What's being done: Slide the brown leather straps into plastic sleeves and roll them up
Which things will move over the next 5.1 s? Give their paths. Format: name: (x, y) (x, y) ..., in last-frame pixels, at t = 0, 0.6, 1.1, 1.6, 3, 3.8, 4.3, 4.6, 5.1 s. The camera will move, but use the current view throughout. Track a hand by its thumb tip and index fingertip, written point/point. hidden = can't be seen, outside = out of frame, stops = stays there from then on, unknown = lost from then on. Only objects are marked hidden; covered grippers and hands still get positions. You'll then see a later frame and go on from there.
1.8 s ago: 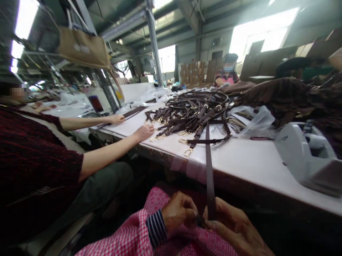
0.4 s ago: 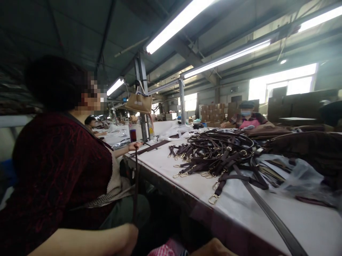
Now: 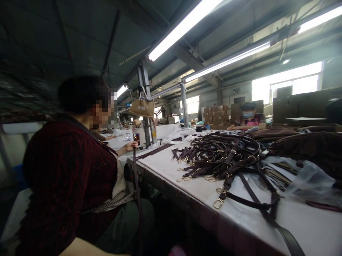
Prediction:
brown leather strap with gold clasps: hidden outside outside outside outside outside outside outside (260, 202)

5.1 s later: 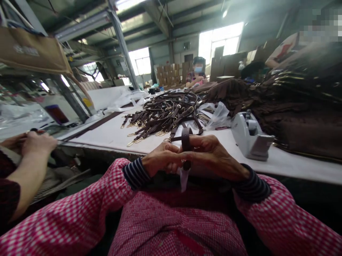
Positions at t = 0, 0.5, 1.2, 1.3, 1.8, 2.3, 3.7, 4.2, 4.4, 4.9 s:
brown leather strap with gold clasps: (185, 139) (193, 127) (188, 121) (191, 116) (195, 108) (193, 114) (188, 129) (205, 115) (199, 117) (186, 109)
clear plastic sleeve: (184, 179) (186, 176) (181, 169) (180, 168) (187, 173) (177, 186) (185, 179) (178, 164) (172, 170) (164, 171)
left hand: (185, 164)/(183, 168) (185, 158)/(183, 160) (177, 148)/(176, 156) (176, 144)/(176, 151) (179, 150)/(186, 151) (175, 153)/(175, 158) (176, 148)/(173, 143) (186, 172)/(188, 190) (186, 169)/(182, 185) (181, 159)/(177, 175)
right hand: (180, 154)/(185, 161) (184, 132)/(194, 144) (179, 122)/(189, 133) (182, 116)/(190, 129) (188, 107)/(193, 124) (183, 118)/(190, 133) (178, 136)/(185, 146) (208, 92)/(210, 104) (197, 98)/(203, 112) (177, 111)/(184, 124)

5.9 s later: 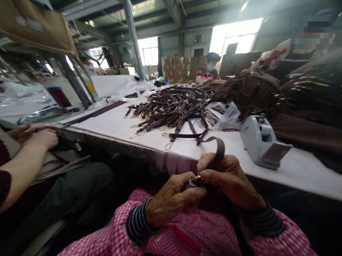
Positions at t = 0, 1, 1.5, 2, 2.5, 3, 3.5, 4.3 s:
brown leather strap with gold clasps: (220, 151) (217, 167) (204, 168) (206, 166) (205, 166) (205, 164) (199, 159) (195, 150)
clear plastic sleeve: (191, 186) (186, 195) (182, 194) (182, 191) (182, 193) (181, 190) (179, 189) (191, 177)
left hand: (205, 190)/(201, 194) (186, 195)/(182, 204) (183, 200)/(180, 208) (181, 190)/(180, 198) (183, 194)/(183, 198) (182, 193)/(179, 196) (180, 190)/(178, 192) (191, 157)/(182, 162)
right hand: (200, 173)/(202, 173) (195, 199)/(196, 200) (186, 200)/(187, 205) (185, 194)/(185, 196) (186, 196)/(186, 200) (184, 193)/(184, 196) (182, 184)/(183, 189) (197, 130)/(180, 138)

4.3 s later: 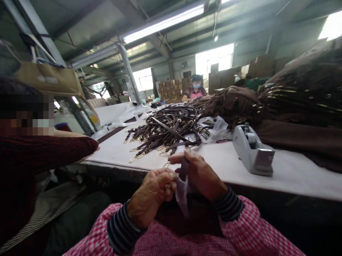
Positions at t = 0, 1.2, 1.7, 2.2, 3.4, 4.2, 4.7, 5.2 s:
brown leather strap with gold clasps: (184, 168) (178, 166) (179, 158) (183, 67) (151, 70) (154, 90) (154, 95) (155, 107)
clear plastic sleeve: (182, 196) hidden (174, 212) (153, 186) (148, 168) (128, 164) (128, 165) (133, 172)
right hand: (185, 149)/(172, 158) (158, 175)/(137, 177) (172, 125)/(150, 130) (128, 90)/(92, 73) (106, 13)/(115, 66) (181, 40)/(170, 60) (172, 60)/(162, 67) (181, 63)/(168, 78)

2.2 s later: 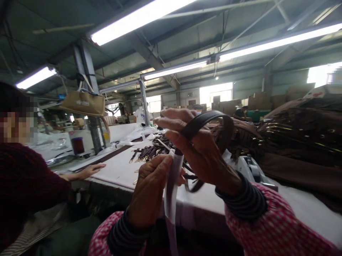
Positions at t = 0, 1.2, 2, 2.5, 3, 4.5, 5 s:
brown leather strap with gold clasps: (197, 124) (175, 119) (172, 126) (171, 129) (170, 137) (191, 162) (190, 173)
clear plastic sleeve: (171, 203) (166, 188) (148, 183) (148, 184) (150, 192) (191, 177) (190, 182)
left hand: (175, 156)/(180, 169) (172, 120)/(175, 127) (164, 126)/(161, 137) (164, 128)/(160, 141) (167, 139)/(161, 150) (200, 85)/(208, 89) (205, 99)/(204, 101)
right hand: (169, 136)/(152, 127) (160, 97)/(154, 114) (193, 98)/(184, 108) (186, 106)/(178, 110) (191, 108)/(182, 117) (209, 30)/(176, 55) (196, 77)/(177, 86)

